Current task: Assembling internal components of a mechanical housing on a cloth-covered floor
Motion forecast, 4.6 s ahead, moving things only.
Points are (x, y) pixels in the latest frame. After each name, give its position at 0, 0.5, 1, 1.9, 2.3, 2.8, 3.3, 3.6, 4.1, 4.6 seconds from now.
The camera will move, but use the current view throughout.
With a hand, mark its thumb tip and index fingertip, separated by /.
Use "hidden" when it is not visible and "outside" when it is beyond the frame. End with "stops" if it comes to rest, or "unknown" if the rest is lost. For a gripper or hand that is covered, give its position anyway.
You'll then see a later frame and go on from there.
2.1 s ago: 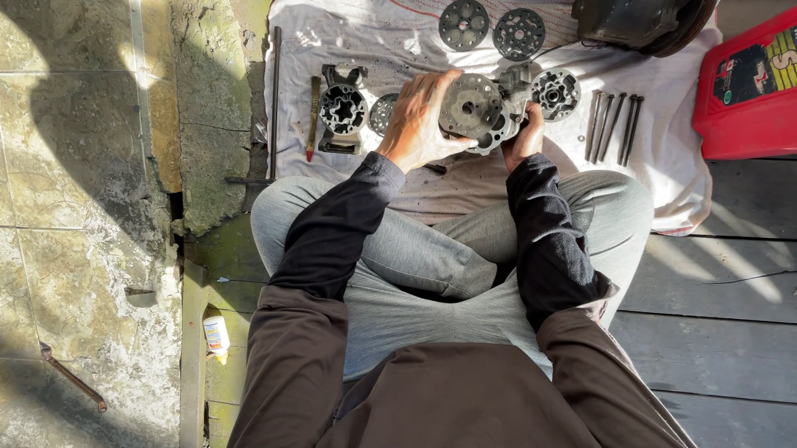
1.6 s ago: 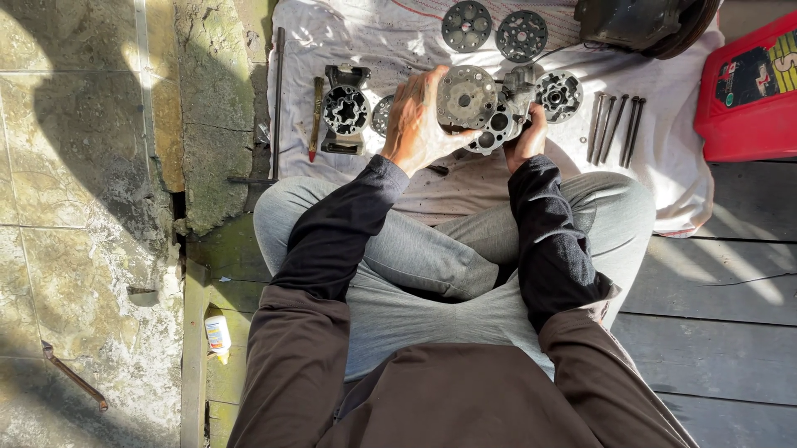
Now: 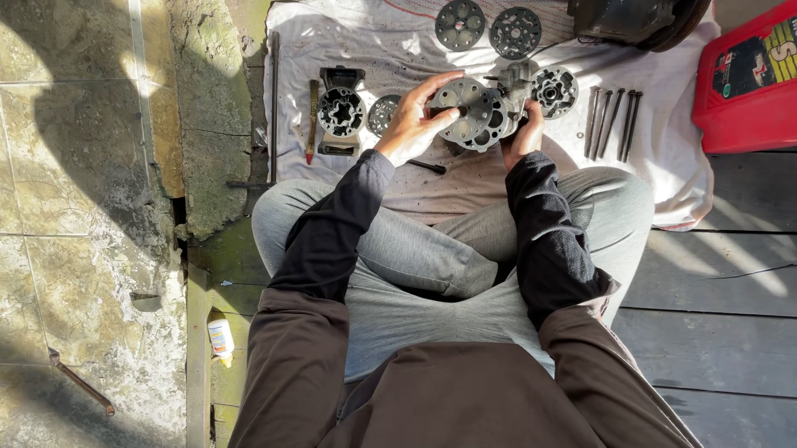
round perforated metal valve plate: (460, 108) (474, 119) (472, 120) (469, 122) (468, 123) (469, 125) (471, 125) (476, 118) (480, 120) (487, 104)
gray metal compressor body: (503, 109) (505, 106) (505, 106) (504, 107) (503, 107) (504, 107) (504, 107) (504, 105) (508, 102) (515, 85)
left hand: (455, 118)/(461, 77) (467, 122)/(469, 85) (467, 122)/(467, 81) (464, 118)/(469, 96) (463, 117)/(472, 99) (470, 117)/(473, 96) (474, 117)/(471, 92) (485, 144)/(479, 89) (485, 155)/(473, 77) (489, 146)/(464, 74)
right hand: (529, 101)/(509, 96) (529, 101)/(509, 97) (527, 101)/(509, 98) (526, 101)/(507, 97) (527, 102)/(509, 99) (526, 103)/(507, 99) (527, 102)/(508, 97) (526, 101)/(505, 94) (530, 104)/(509, 94) (545, 104)/(505, 81)

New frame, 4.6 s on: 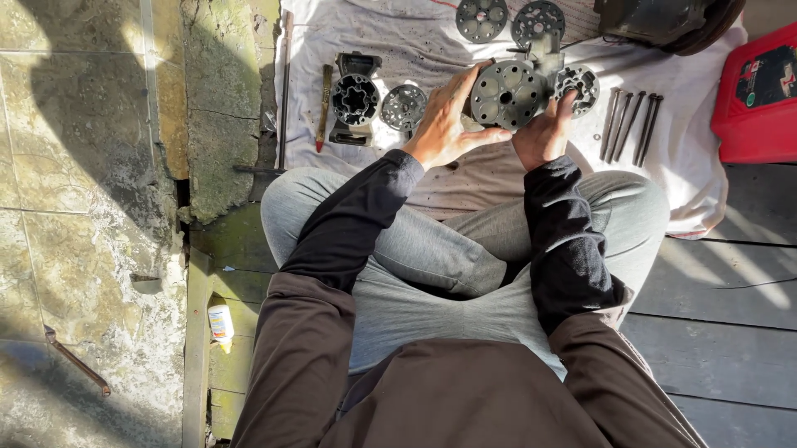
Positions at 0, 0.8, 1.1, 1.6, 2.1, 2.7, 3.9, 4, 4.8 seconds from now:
round perforated metal valve plate: (507, 96) (495, 102) (497, 106) (497, 109) (495, 109) (496, 117) (495, 105) stops
left hand: (506, 140)/(485, 63) (503, 148)/(492, 68) (503, 149)/(494, 71) (506, 147)/(493, 74) (504, 149)/(490, 72) (501, 157)/(484, 77) (501, 147)/(483, 71) (500, 148)/(484, 71) (495, 150)/(483, 74)
right hand: (569, 99)/(526, 72) (522, 107)/(526, 80) (540, 96)/(525, 74) (553, 93)/(517, 72) (542, 94)/(514, 76) (534, 96)/(521, 81) (530, 99)/(514, 75) (531, 100)/(516, 80) (558, 90)/(519, 70)

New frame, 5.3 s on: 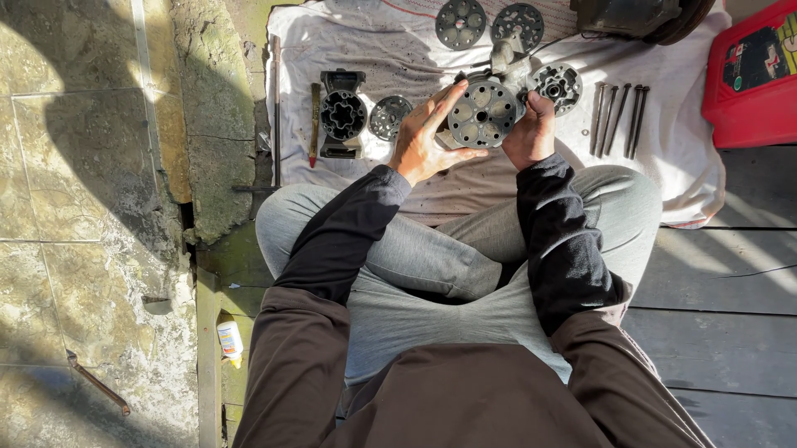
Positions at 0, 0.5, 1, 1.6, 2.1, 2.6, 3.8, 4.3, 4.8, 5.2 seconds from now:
right hand: (536, 95)/(505, 80) (536, 96)/(506, 84) (536, 98)/(507, 84) (535, 95)/(510, 87) (530, 96)/(507, 83) (530, 94)/(504, 84) (518, 100)/(496, 96) (519, 100)/(501, 84) (510, 102)/(532, 80) (517, 105)/(529, 74)

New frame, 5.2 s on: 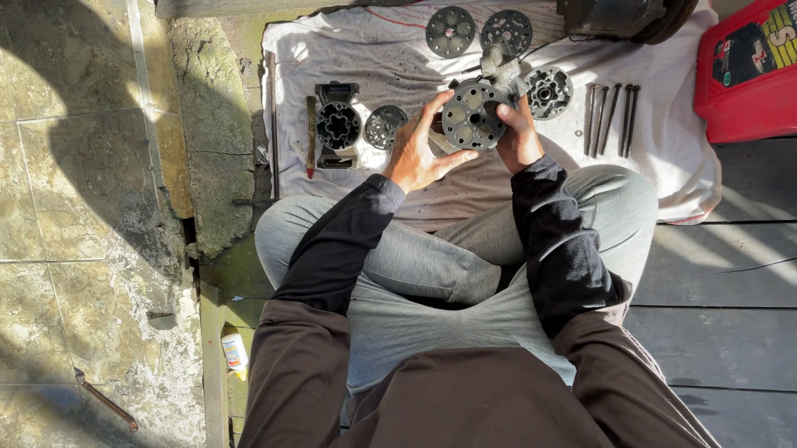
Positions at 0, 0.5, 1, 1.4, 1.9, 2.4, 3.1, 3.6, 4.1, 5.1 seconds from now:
round perforated metal valve plate: (476, 117) (478, 113) (481, 116) (471, 112) (475, 115) (471, 112) (438, 120) (442, 121) stops
gray metal compressor body: (503, 86) (510, 86) (513, 88) (503, 87) (503, 88) (507, 90) (486, 106) (490, 110) (489, 109) (483, 112)
left hand: (474, 156)/(450, 93) (477, 150)/(458, 76) (463, 133)/(461, 87) (442, 119)/(450, 82) (447, 126)/(453, 87) (476, 158)/(453, 79) (468, 153)/(445, 85) (465, 150)/(450, 82) (453, 156)/(449, 83) (354, 142)/(316, 110)
right hand: (501, 111)/(513, 80) (522, 106)/(518, 80) (530, 101)/(504, 88) (492, 131)/(499, 79) (489, 139)/(499, 87) (492, 128)/(509, 78) (486, 125)/(523, 81) (465, 148)/(512, 81) (464, 148)/(494, 98) (469, 140)/(497, 91)

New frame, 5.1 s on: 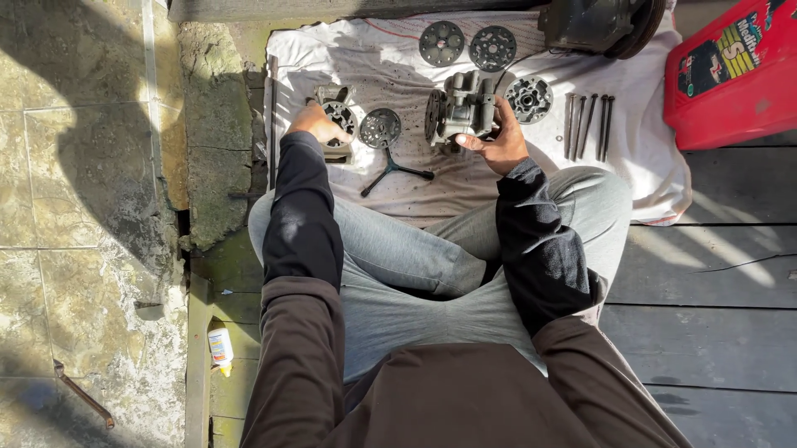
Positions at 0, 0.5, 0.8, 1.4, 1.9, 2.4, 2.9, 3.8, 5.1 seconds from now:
metal end housing with mounting brackets: (335, 123) (347, 122) (350, 99) (391, 100) (404, 109) (414, 119) (400, 106) (396, 110) (415, 107)
left hand: (347, 140)/(312, 110) (348, 130)/(332, 125) (350, 105)/(320, 92) (410, 123)/(380, 98) (415, 143)/(406, 91) (420, 157)/(421, 92) (402, 139)/(410, 102) (396, 143)/(402, 109) (424, 142)/(418, 96)
right hand: (454, 134)/(480, 92) (455, 133)/(479, 93) (456, 133)/(480, 92) (465, 140)/(482, 99) (462, 140)/(480, 97) (463, 139)/(481, 96) (461, 142)/(480, 98) (471, 127)/(489, 92) (466, 120)/(480, 92)

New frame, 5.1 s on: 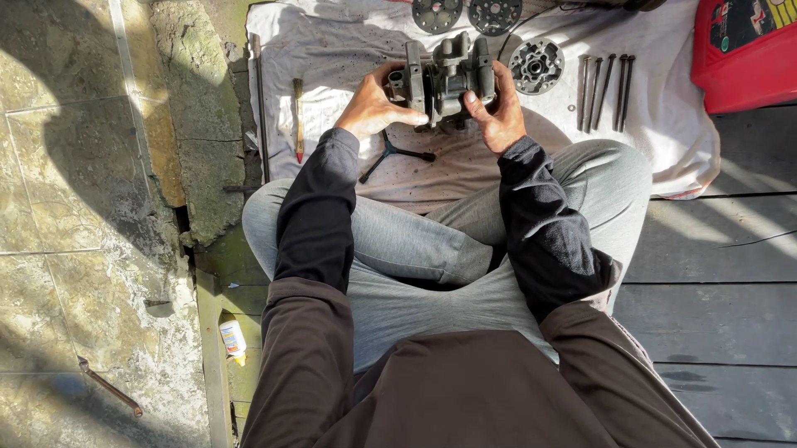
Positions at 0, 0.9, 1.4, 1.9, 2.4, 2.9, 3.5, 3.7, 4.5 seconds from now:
gray metal compressor body: (458, 83) (459, 80) (457, 83) (452, 84) (445, 89) (441, 90) (456, 86) (465, 81) (469, 82)
metal end housing with mounting brackets: (408, 85) (414, 88) (412, 89) (409, 92) (400, 96) (397, 97) (412, 100) (420, 91) (424, 92)
left hand: (421, 123)/(413, 70) (418, 125)/(419, 69) (419, 125)/(414, 68) (417, 130)/(415, 65) (410, 131)/(406, 75) (403, 133)/(397, 71) (422, 139)/(408, 76) (427, 129)/(422, 69) (428, 131)/(427, 73)
right hand: (466, 96)/(482, 62) (463, 94)/(480, 61) (460, 98)/(480, 63) (458, 113)/(478, 62) (460, 127)/(487, 57) (462, 130)/(474, 68) (439, 128)/(485, 66) (440, 118)/(509, 45) (446, 105)/(494, 55)

